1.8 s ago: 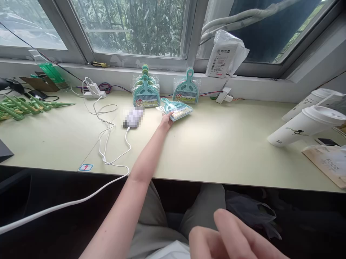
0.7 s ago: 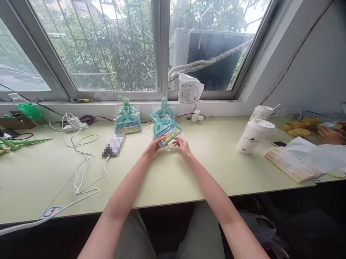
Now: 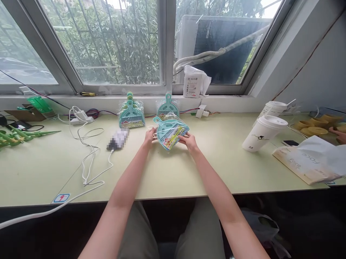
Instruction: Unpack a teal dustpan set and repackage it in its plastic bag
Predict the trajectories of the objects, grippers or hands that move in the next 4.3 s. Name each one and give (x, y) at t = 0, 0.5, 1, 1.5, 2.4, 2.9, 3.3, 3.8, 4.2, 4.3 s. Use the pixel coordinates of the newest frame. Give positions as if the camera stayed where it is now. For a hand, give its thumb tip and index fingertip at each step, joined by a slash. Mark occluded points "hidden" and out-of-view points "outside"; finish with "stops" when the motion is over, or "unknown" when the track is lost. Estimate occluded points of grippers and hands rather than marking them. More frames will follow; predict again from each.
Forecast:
teal dustpan: (170, 132) (178, 127) (175, 129) (167, 130) (179, 133) (174, 126) (162, 135) (164, 139) stops
small teal brush: (170, 131) (178, 126) (175, 128) (167, 129) (179, 137) (180, 138) (189, 142) (190, 146) stops
colorful label card: (175, 137) (182, 133) (179, 135) (177, 139) (213, 137) stops
clear plastic bag: (168, 135) (129, 124) (116, 136) stops
left hand: (156, 126)/(159, 129) (136, 128)/(138, 128) (147, 124)/(158, 129) (158, 128)/(160, 129) (173, 133)/(175, 131) (165, 128)/(165, 125) (154, 132)/(152, 133) (153, 134)/(152, 135) (152, 134)/(152, 137) (154, 135)/(153, 138)
right hand: (178, 136)/(180, 133) (185, 134)/(187, 131) (182, 135)/(184, 133) (178, 140)/(177, 140) (186, 130)/(185, 132) (186, 131)/(186, 131) (192, 133)/(192, 134) (187, 136)/(192, 138) stops

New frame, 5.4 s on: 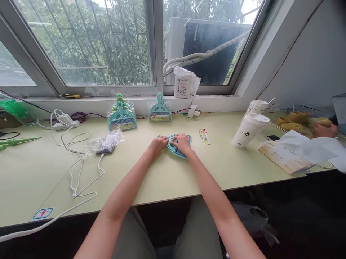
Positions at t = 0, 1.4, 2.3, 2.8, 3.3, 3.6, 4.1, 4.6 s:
teal dustpan: (176, 145) (151, 130) (153, 135) (161, 131) (163, 133) (164, 134) (170, 134) (173, 134)
small teal brush: (178, 146) (152, 130) (153, 134) (161, 131) (163, 132) (164, 133) (170, 133) (173, 133)
colorful label card: (204, 136) (177, 136) (175, 139) (166, 138) (166, 138) (169, 139) (174, 138) (177, 137)
clear plastic bag: (106, 142) (106, 142) (106, 142) (106, 142) (106, 142) (106, 142) (104, 144) (137, 135)
left hand: (162, 143)/(167, 143) (144, 131)/(148, 130) (151, 135)/(149, 132) (161, 135)/(157, 135) unknown
right hand: (171, 142)/(173, 143) (184, 138)/(179, 139) (176, 139)/(177, 137) (162, 142)/(161, 136) (166, 138)/(169, 131) (170, 139)/(170, 137) (175, 139)/(176, 136) (178, 138)/(179, 135)

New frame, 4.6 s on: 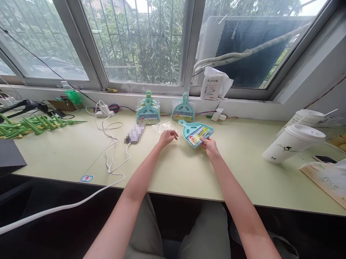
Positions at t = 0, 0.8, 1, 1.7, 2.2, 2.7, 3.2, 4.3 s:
teal dustpan: (195, 133) (195, 135) (197, 136) (189, 139) (194, 137) (189, 136) (191, 129) (196, 128)
small teal brush: (195, 132) (195, 134) (197, 135) (189, 139) (194, 137) (189, 136) (191, 128) (196, 127)
clear plastic bag: (162, 129) (167, 132) (167, 132) (159, 134) (162, 134) (170, 125) (164, 115) (178, 114)
left hand: (172, 137)/(178, 136) (173, 134)/(172, 128) (175, 134)/(174, 129) (170, 134)/(170, 130) (167, 136)/(168, 137) (173, 131)/(176, 131) (169, 122)/(160, 119) (175, 125)/(173, 118)
right hand: (200, 138)/(202, 135) (201, 139)/(202, 136) (202, 139)/(204, 136) (197, 141)/(197, 139) (201, 140)/(201, 137) (194, 140)/(195, 138) (195, 136)/(198, 133) (200, 134)/(202, 132)

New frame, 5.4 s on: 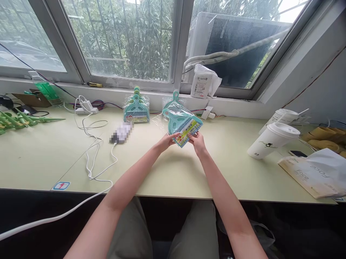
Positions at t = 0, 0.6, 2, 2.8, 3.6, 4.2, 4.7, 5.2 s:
clear plastic bag: (177, 120) (182, 118) (184, 120) (183, 124) (183, 127) stops

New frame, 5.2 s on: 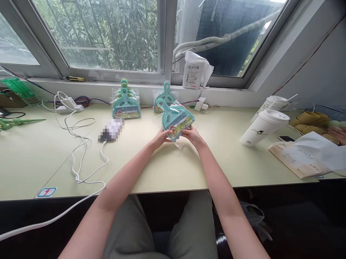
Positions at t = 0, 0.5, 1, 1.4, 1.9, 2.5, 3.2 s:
teal dustpan: (176, 120) (171, 121) (167, 122) (171, 123) (178, 120) (172, 119) (165, 102)
small teal brush: (176, 119) (171, 120) (167, 121) (171, 123) (178, 119) (172, 119) (165, 102)
colorful label card: (181, 127) (175, 128) (170, 129) (174, 132) (177, 127) (171, 127) (165, 109)
clear plastic bag: (176, 122) (171, 124) (167, 124) (172, 125) (178, 121) (172, 119) (165, 102)
left hand: (174, 132)/(174, 124) (167, 131)/(168, 124) (161, 130)/(165, 127) (164, 134)/(170, 133) (170, 134)/(167, 117) (158, 126)/(159, 125) (154, 108)/(151, 104)
right hand: (181, 130)/(182, 126) (187, 129)/(186, 126) (183, 125)/(181, 125) (184, 125)/(185, 122) (189, 128)/(192, 126) (182, 126)/(185, 125) (175, 109)/(178, 101)

